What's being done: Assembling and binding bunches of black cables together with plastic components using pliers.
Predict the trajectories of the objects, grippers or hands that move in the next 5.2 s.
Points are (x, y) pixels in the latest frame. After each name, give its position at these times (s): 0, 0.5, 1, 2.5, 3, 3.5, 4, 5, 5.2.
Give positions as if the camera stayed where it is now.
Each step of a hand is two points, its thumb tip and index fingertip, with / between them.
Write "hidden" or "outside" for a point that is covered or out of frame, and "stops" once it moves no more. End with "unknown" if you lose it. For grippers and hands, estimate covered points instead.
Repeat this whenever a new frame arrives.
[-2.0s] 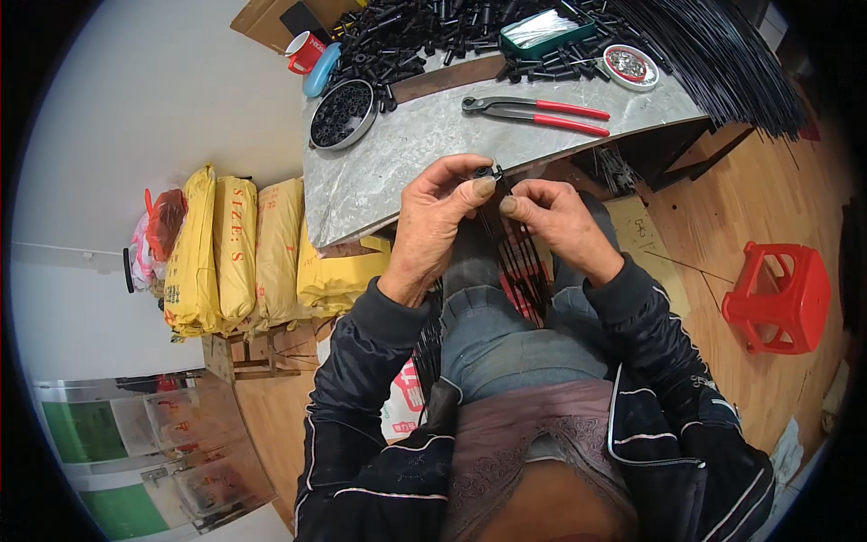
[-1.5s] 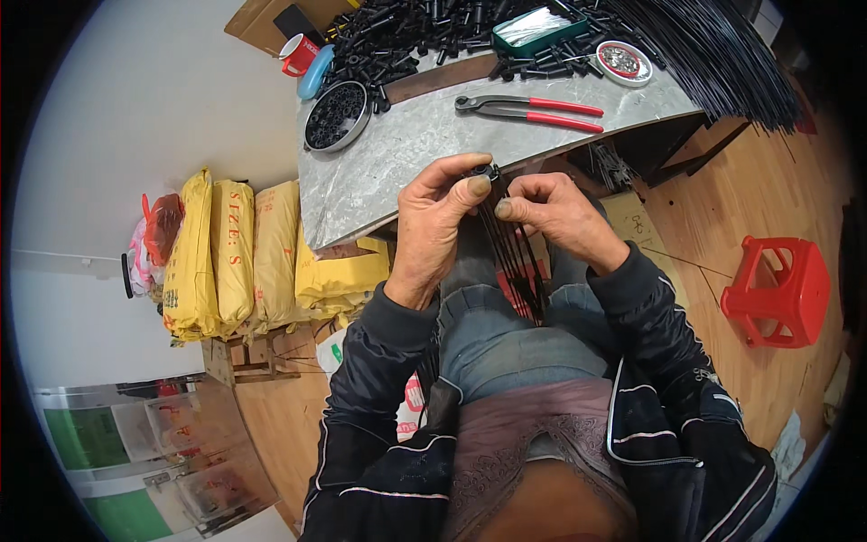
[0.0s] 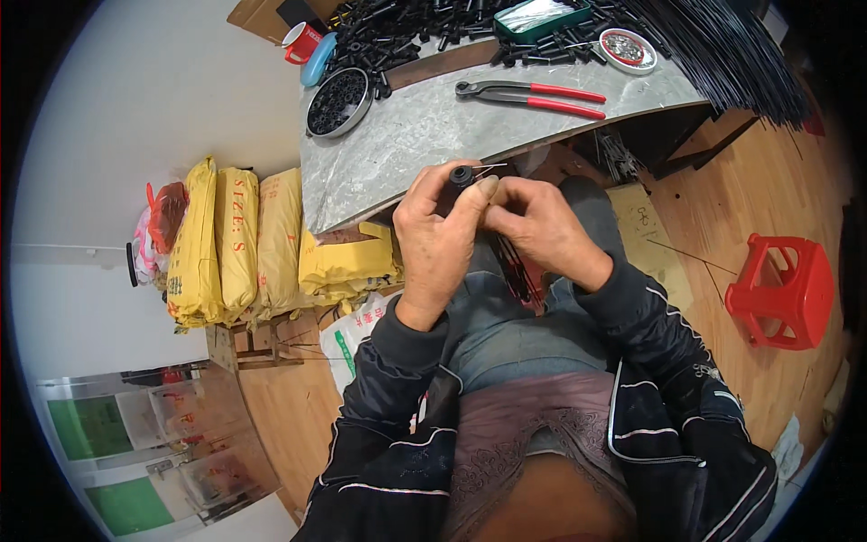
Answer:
black rod bundle with plastic hub: (501, 247) (487, 247) (494, 253) (490, 268) (474, 260) (470, 264) (471, 274) (480, 271) (486, 282)
red-handled pliers: (527, 96) (527, 96) (527, 96) (527, 96) (527, 96) (519, 78) (537, 161) (551, 239) (547, 223)
left hand: (484, 184)/(475, 169) (476, 193)/(472, 186) (491, 200)/(499, 200) (400, 169)/(472, 205) (392, 174)/(458, 207) (402, 163)/(468, 184) (406, 160)/(470, 181) (421, 173)/(482, 200) (431, 173)/(486, 200)
right hand: (484, 208)/(494, 209) (484, 207)/(483, 214) (491, 218)/(494, 230) (486, 176)/(490, 198) (501, 150)/(516, 160) (539, 89)/(551, 84) (593, 159)/(581, 138) (575, 267)/(582, 269) (589, 262)/(591, 235)

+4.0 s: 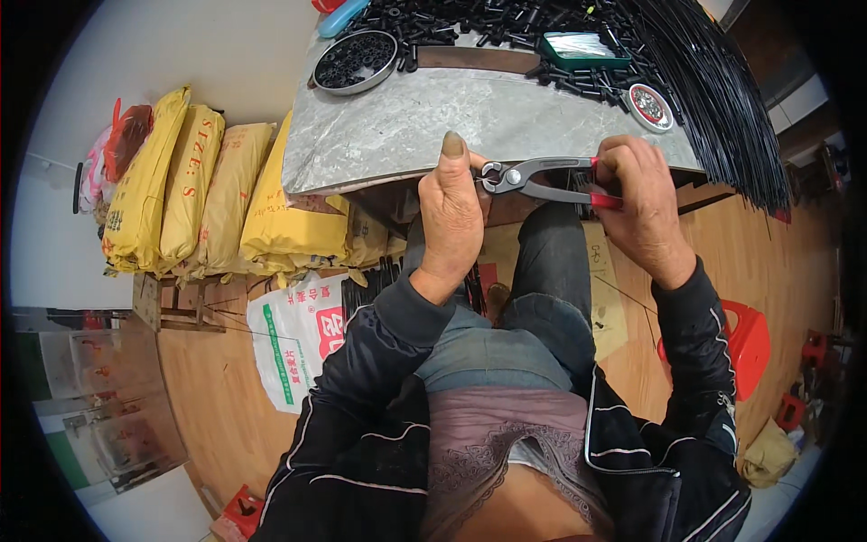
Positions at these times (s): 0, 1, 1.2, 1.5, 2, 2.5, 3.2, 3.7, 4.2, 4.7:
black rod bundle with plastic hub: (474, 274) (480, 272) (483, 284) (484, 290) (479, 294) (477, 293) (474, 292) (473, 292) (478, 285) (481, 262)
red-handled pliers: (562, 180) (556, 256) (553, 240) (561, 270) (562, 272) (563, 273) (551, 270) (554, 273) (551, 282) (649, 91)
left hand: (444, 138)/(490, 180) (453, 156)/(494, 202) (462, 160)/(497, 202) (473, 167)/(504, 209) (468, 172)/(501, 213) (481, 177)/(511, 223) (479, 179)/(509, 233) (482, 178)/(509, 235) (480, 179)/(504, 229) (459, 168)/(491, 215)
right hand: (610, 194)/(614, 173) (575, 287)/(576, 291) (584, 285)/(589, 261) (583, 307)/(583, 314) (589, 287)/(584, 303) (590, 306)/(589, 306) (565, 296)/(548, 298) (566, 303)/(549, 304) (543, 303)/(561, 326) (659, 110)/(662, 106)

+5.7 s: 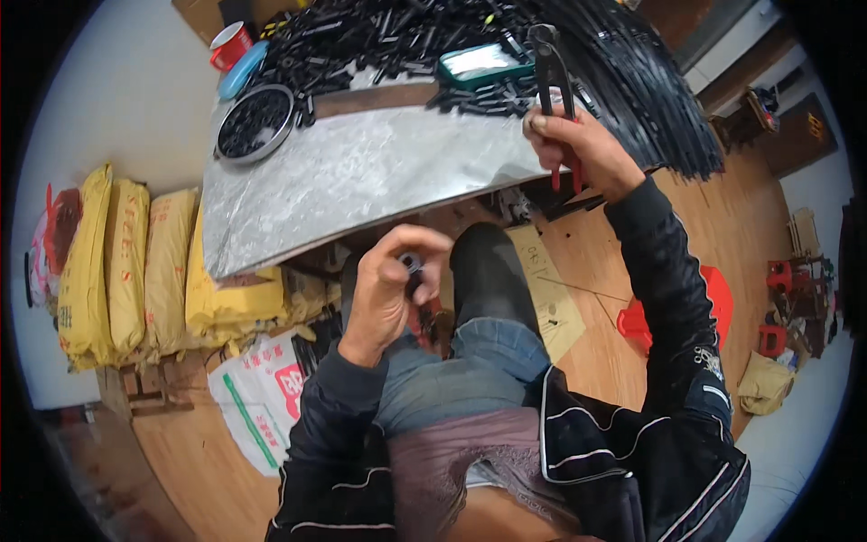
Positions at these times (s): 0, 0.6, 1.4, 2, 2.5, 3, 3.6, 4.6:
black rod bundle with plastic hub: (421, 305) (403, 323) (427, 324) (424, 328) (414, 324) (418, 324) (421, 324) (426, 324)
red-handled pliers: (555, 102) (445, 203) (467, 205) (471, 199) (463, 195) (458, 218) (458, 218) (466, 225)
left hand: (390, 264)/(445, 246) (365, 256)/(411, 230) (396, 273)/(414, 218) (389, 264)/(414, 216) (380, 260)/(415, 221) (386, 251)/(421, 225) (390, 252)/(426, 225) (398, 251)/(431, 240)
right hand: (535, 120)/(537, 134) (416, 233)/(416, 252) (427, 224)/(419, 230) (428, 222)/(419, 230) (428, 226)/(429, 238) (431, 236)/(437, 258) (430, 240)/(434, 259) (444, 224)/(444, 248)

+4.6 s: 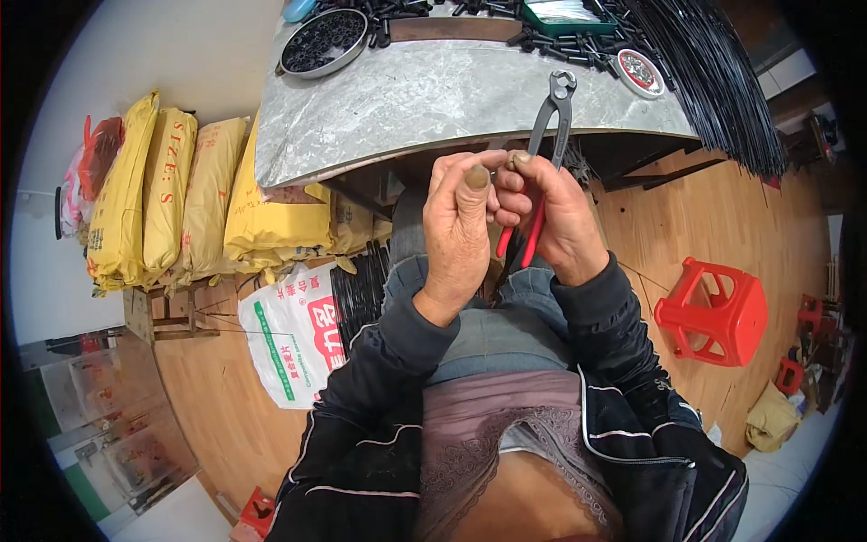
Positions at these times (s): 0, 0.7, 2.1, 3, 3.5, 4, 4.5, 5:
black rod bundle with plastic hub: (490, 251) (492, 253) (481, 250) (473, 260) (471, 264) (478, 268) (167, 191) (357, 277)
red-handled pliers: (545, 157) (541, 146) (519, 162) (552, 260) (544, 236) (565, 239) (562, 104) (561, 91)
left hand: (475, 166)/(506, 165) (475, 179)/(497, 157) (456, 159)/(497, 163) (464, 136)/(513, 195) (462, 145)/(507, 200) (478, 148)/(518, 201) (51, 178)/(66, 159) (326, 261)/(326, 267)
right hand: (521, 152)/(519, 177) (508, 153)/(502, 158) (489, 180)/(480, 180) (546, 278)/(521, 277) (544, 262)/(549, 258) (556, 266)/(570, 270) (534, 118)/(563, 104) (637, 31)/(644, 35)

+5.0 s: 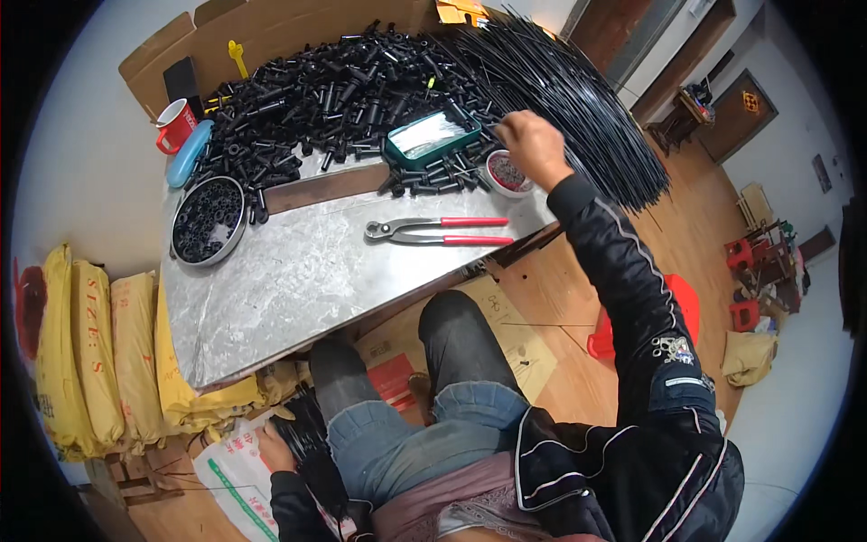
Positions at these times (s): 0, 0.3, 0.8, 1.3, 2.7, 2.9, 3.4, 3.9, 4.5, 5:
bunch of loose black rods: hidden hidden (550, 79) (422, 28) (274, 215) (241, 197) (232, 126) (304, 195) (322, 190) (294, 147)
left hand: (267, 423)/(268, 427) (273, 428)/(263, 430) (285, 414)/(276, 410) (409, 370)/(432, 331) (239, 128)/(272, 149) (222, 85)/(249, 110) (261, 68)/(262, 96) (239, 96)/(275, 98) (264, 66)/(295, 63) (292, 58)/(320, 58)
right hand: (501, 130)/(508, 130) (543, 109)/(557, 100) (545, 72)/(558, 70) (449, 61)/(468, 39) (529, 112)/(535, 106) (404, 193)/(378, 158) (268, 240)/(275, 237) (317, 212)/(319, 239) (386, 314)/(371, 321) (493, 129)/(492, 127)

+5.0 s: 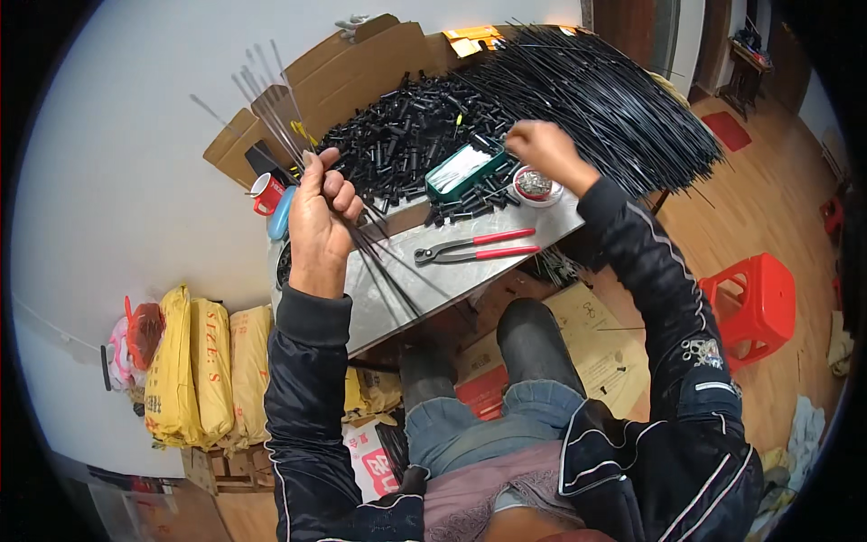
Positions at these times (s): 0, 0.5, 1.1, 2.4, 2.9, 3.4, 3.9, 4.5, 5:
bunch of loose black rods: (336, 206) (349, 172) (346, 207) (385, 270) (387, 286) (364, 276) (362, 283) stops
left hand: (316, 153)/(336, 145) (352, 150)/(364, 137) (341, 175)/(357, 163) (422, 291)/(435, 275) (438, 333)/(418, 275) (357, 265)/(366, 246) (362, 258)/(371, 240) (364, 253)/(366, 225) (359, 247)/(364, 224)
right hand: (512, 147)/(515, 144) (551, 99)/(558, 104) (394, 231)/(396, 225) (349, 211)/(332, 209) (359, 300)/(347, 303) (382, 302)/(365, 286) (466, 165)/(467, 160) (468, 162)/(470, 160) (455, 144)/(454, 141)

